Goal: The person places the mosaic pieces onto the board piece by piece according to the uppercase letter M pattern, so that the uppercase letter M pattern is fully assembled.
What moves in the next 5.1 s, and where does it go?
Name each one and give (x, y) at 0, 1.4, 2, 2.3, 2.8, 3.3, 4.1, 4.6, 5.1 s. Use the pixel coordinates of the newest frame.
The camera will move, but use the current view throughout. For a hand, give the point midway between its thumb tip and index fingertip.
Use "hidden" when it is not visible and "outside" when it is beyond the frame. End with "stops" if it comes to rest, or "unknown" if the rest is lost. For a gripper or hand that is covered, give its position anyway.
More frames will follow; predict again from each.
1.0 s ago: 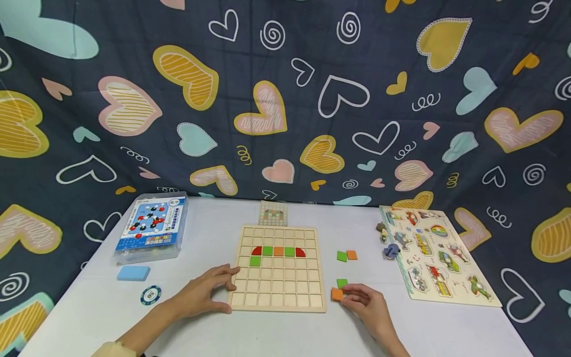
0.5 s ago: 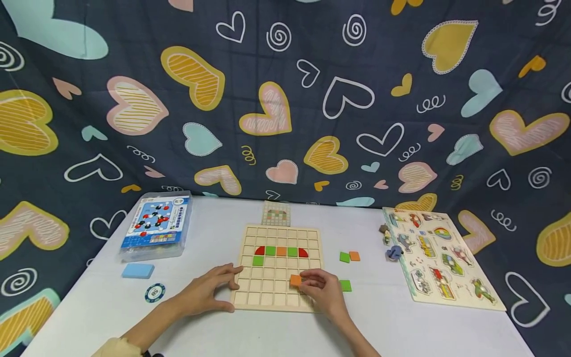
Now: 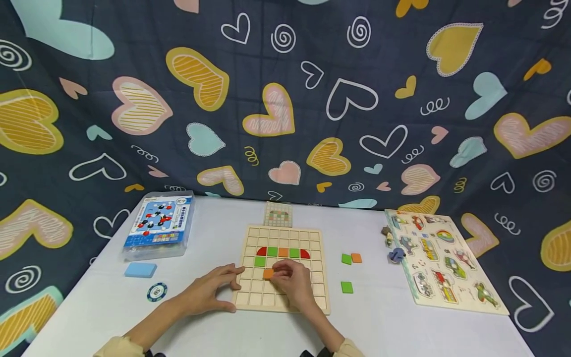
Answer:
green square mosaic tile: (347, 288) (347, 288) (343, 279) (331, 271) (306, 264) (289, 263) (283, 263) stops
right hand: (268, 273) (350, 287) (344, 278) (333, 272) (307, 264) (289, 263) (298, 258) (349, 261) (338, 259)

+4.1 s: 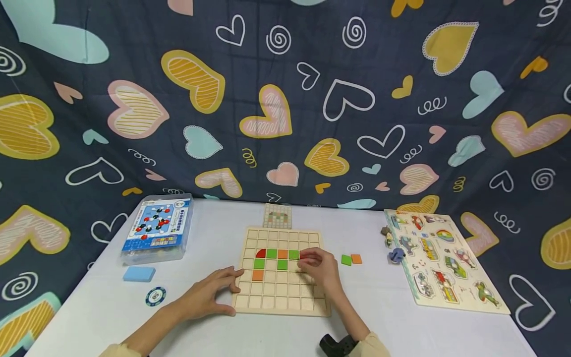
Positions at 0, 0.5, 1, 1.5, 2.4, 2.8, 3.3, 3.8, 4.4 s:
green square mosaic tile: (346, 260) (346, 259) (336, 260) (330, 261) (310, 266) (305, 266) stops
orange square mosaic tile: (357, 259) (357, 259) (357, 259) (357, 259) (357, 259) (357, 259) (354, 258) (343, 266) (318, 278)
right hand: (297, 259) (348, 262) (338, 260) (331, 263) (309, 267) (313, 261) (354, 258) (344, 267) (318, 278)

